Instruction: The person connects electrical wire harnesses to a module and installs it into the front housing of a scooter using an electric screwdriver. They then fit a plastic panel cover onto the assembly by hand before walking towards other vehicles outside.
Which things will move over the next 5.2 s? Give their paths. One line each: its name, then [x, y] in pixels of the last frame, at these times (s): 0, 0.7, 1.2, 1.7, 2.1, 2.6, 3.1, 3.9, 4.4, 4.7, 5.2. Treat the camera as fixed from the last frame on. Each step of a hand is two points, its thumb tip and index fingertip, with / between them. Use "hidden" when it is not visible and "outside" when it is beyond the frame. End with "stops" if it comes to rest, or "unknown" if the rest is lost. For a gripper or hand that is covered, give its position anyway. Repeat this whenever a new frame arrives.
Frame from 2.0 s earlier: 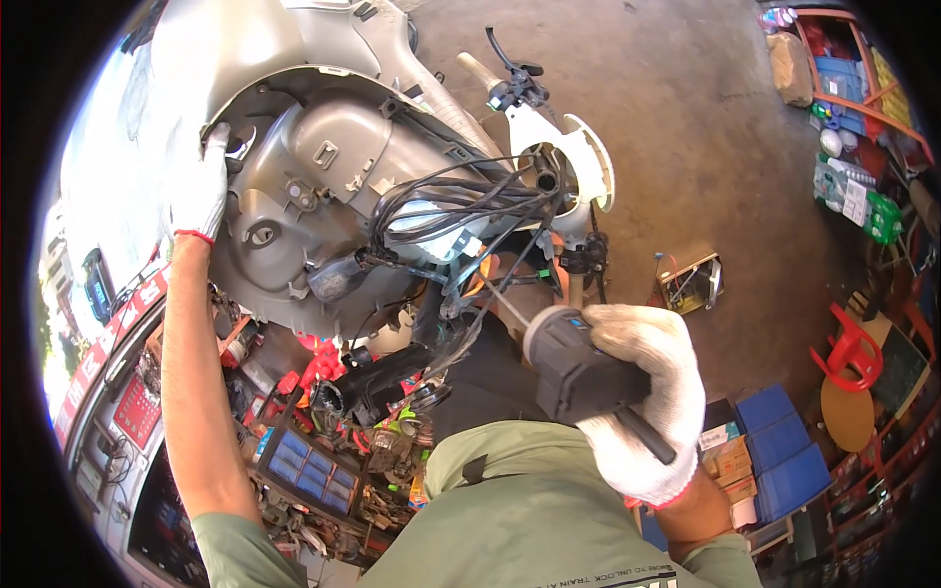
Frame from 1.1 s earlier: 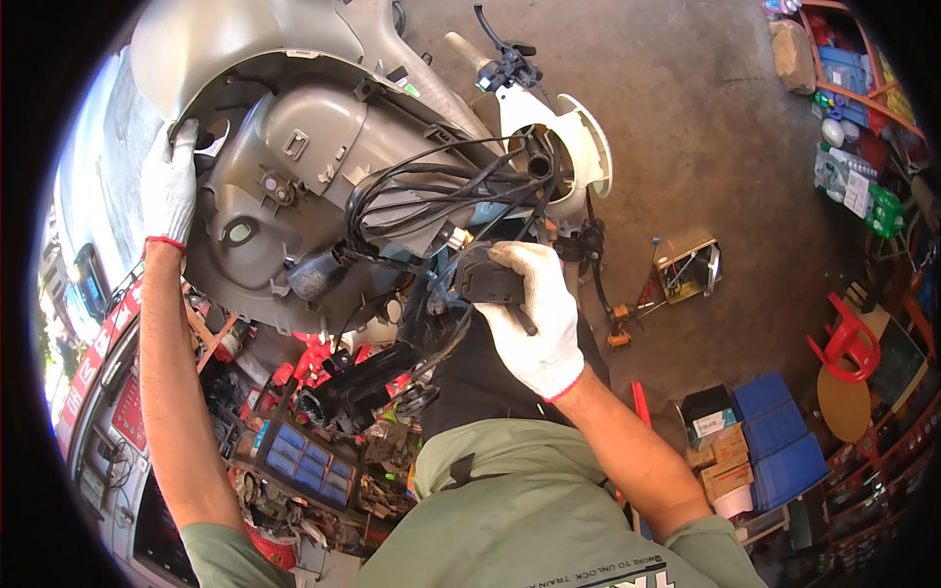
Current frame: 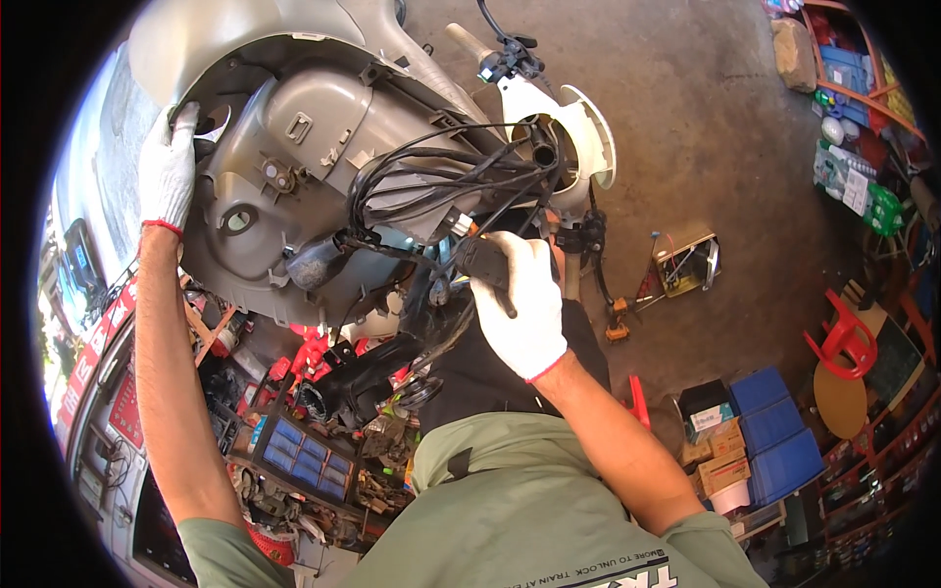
black cordless work light: [482, 260] [475, 265] [495, 282] [496, 274] [492, 275] [491, 274] [508, 278] [778, 412] [557, 316] [550, 311] [532, 314]
long T-handle wrench with black grip: [504, 301] [490, 299] [527, 332] [553, 332] [563, 326] [567, 327] [586, 341] [607, 366] [619, 381] [613, 374] [602, 382]
left hand: [192, 111]/[190, 107] [185, 111]/[182, 111] [185, 108]/[167, 101] [188, 111]/[191, 111] [189, 111]/[191, 109] [188, 109]/[191, 107] [188, 109]/[194, 109] [195, 106]/[187, 108] [199, 104]/[181, 100] [200, 101]/[187, 101] [202, 97]/[194, 95]
right hand: [485, 279]/[500, 240] [473, 283]/[491, 242] [490, 295]/[515, 257] [506, 301]/[508, 226] [515, 300]/[504, 220] [518, 306]/[507, 221] [528, 309]/[525, 219] [682, 418]/[764, 297] [553, 347]/[575, 274] [548, 340]/[568, 274] [539, 348]/[562, 277]

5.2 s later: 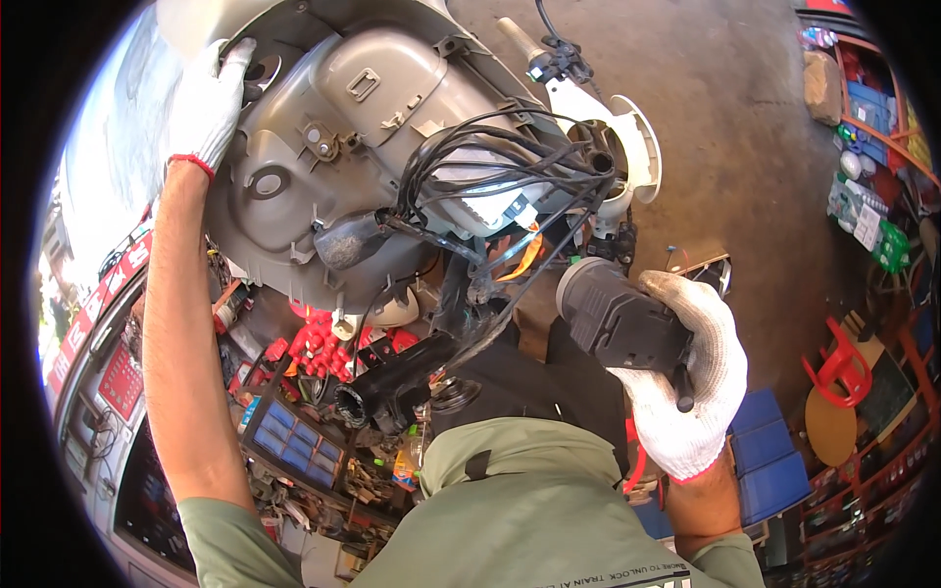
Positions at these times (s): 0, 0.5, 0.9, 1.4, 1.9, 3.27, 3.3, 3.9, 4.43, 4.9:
black cordless work light: [620, 319] [609, 318] [601, 312] [576, 305] [553, 255] [481, 238] [480, 232] [458, 214] [453, 221] [477, 264]
long T-handle wrench with black grip: [684, 390] [673, 391] [668, 391] [649, 388] [617, 320] [508, 270] [508, 265] [483, 247] [493, 275] [502, 298]
left hand: [248, 43]/[236, 43] [252, 41]/[236, 37] [258, 28]/[235, 49] [236, 48]/[224, 41] [252, 39]/[238, 46] [439, 254]/[427, 179] [441, 248]/[427, 173] [412, 215]/[404, 183] [429, 199]/[400, 180] [424, 202]/[406, 199]
right hand: [620, 353]/[657, 285] [585, 373]/[636, 283] [580, 362]/[626, 273] [567, 349]/[597, 258] [546, 294]/[574, 220] [488, 257]/[499, 205] [487, 254]/[497, 204] [473, 238]/[477, 189] [475, 243]/[480, 192] [499, 285]/[502, 238]

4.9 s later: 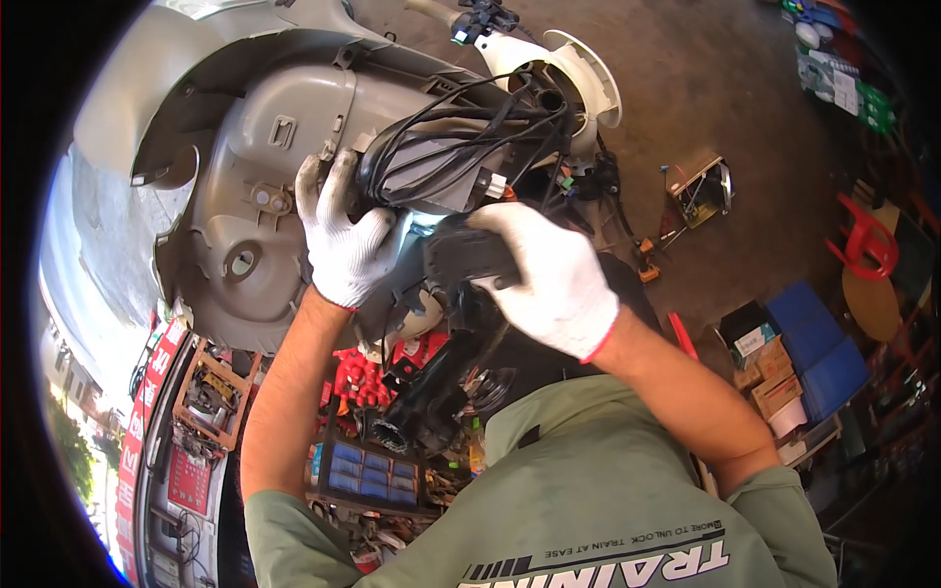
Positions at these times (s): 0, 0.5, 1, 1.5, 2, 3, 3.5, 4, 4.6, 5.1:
black cordless work light: [466, 256] [417, 260] [420, 266] [407, 249] [407, 240] [419, 234] [430, 230] [422, 227] [431, 240] [426, 253]
long T-handle wrench with black grip: [503, 281] [562, 246] [566, 248] [606, 231] [564, 317] [587, 270] [517, 248] [629, 243] [654, 230] [644, 219]
left hand: [398, 213]/[378, 218] [400, 252]/[396, 219] [433, 288]/[403, 230] [426, 273]/[383, 213] [429, 263]/[384, 205] [435, 253]/[394, 214] [447, 258]/[405, 206] [437, 250]/[396, 204] [429, 261]/[420, 214] [433, 277]/[413, 230]
right hand: [497, 268]/[480, 222] [450, 285]/[455, 236] [451, 287]/[454, 237] [616, 271]/[606, 256] [548, 301]/[529, 264] [473, 293]/[466, 265] [493, 240]/[512, 246] [479, 201]/[497, 217] [479, 201]/[503, 222] [465, 202]/[497, 214]

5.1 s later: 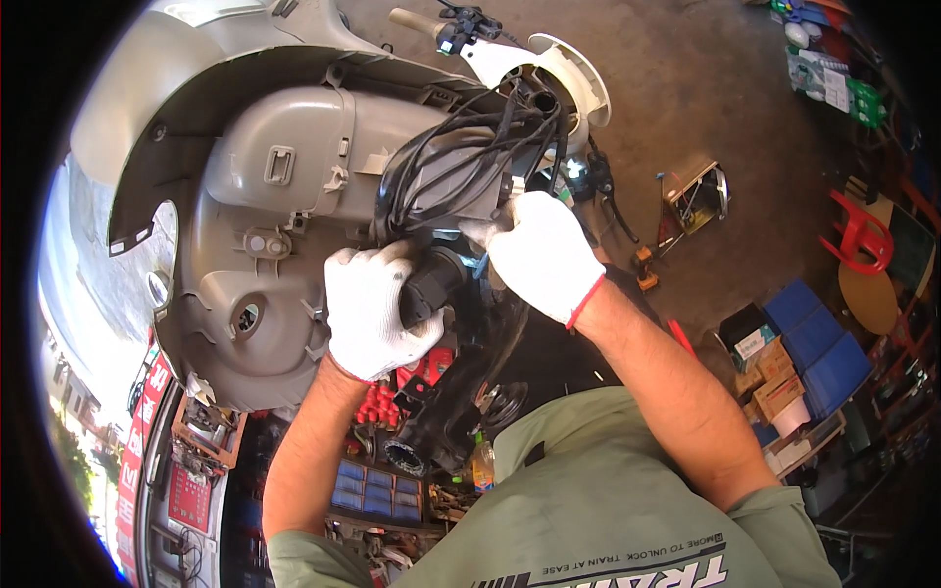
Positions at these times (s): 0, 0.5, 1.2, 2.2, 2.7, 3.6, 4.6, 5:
black cordless work light: [431, 287] [428, 268] stops
long T-handle wrench with black grip: [654, 247] [639, 264] [642, 259] [648, 265] [714, 298] [637, 267] [598, 211] [579, 211]
left hand: [438, 310]/[416, 264] [429, 288]/[409, 247] [434, 288]/[424, 241] [429, 284]/[415, 251] [427, 287]/[413, 253] [426, 292]/[407, 259] [421, 292]/[409, 252] [422, 294]/[411, 251]
right hand: [471, 233]/[503, 243] [471, 223]/[507, 234] [477, 221]/[507, 233] [503, 251]/[521, 263] [751, 284]/[729, 278] [709, 265]/[686, 282] [563, 203]/[564, 208] [558, 211]/[557, 213]

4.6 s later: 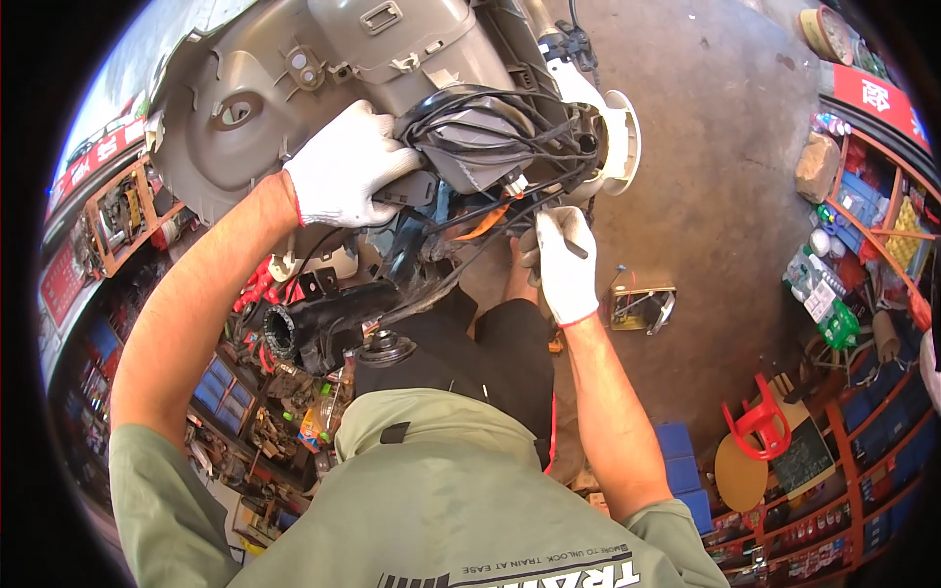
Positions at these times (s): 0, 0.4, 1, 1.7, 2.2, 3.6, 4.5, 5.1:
long T-handle wrench with black grip: [566, 244] [550, 235] [538, 229] hidden hidden hidden hidden hidden
right hand: [544, 218]/[541, 224] [533, 224]/[532, 225] [523, 221]/[512, 223] [473, 216]/[470, 212] [462, 218]/[468, 212] [457, 185]/[456, 165] [456, 193]/[455, 181] [458, 188]/[458, 181]

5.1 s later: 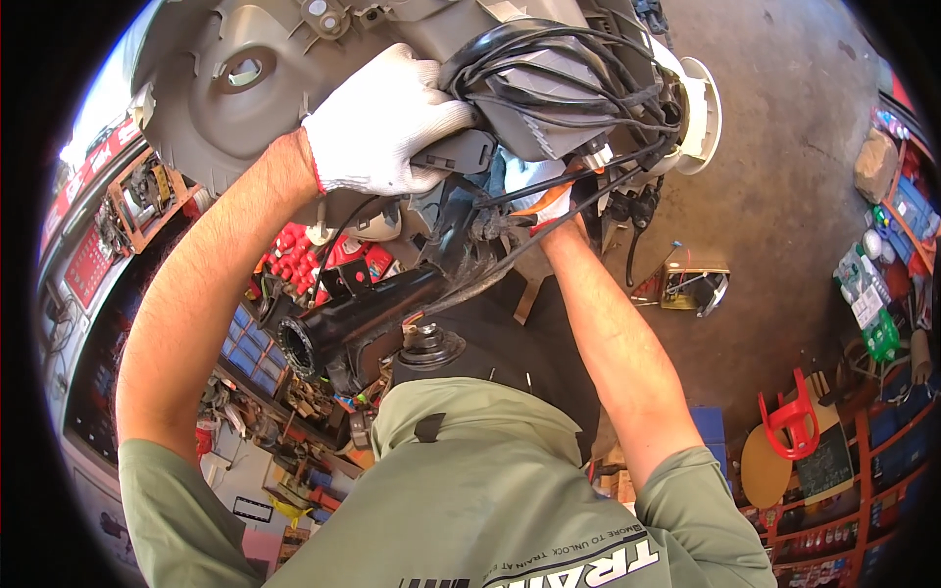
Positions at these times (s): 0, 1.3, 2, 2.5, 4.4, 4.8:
right hand: [512, 151]/[512, 144] [540, 133]/[518, 111] [513, 136]/[490, 109] [504, 140]/[493, 112] [505, 166]/[500, 151] [515, 163]/[501, 153]

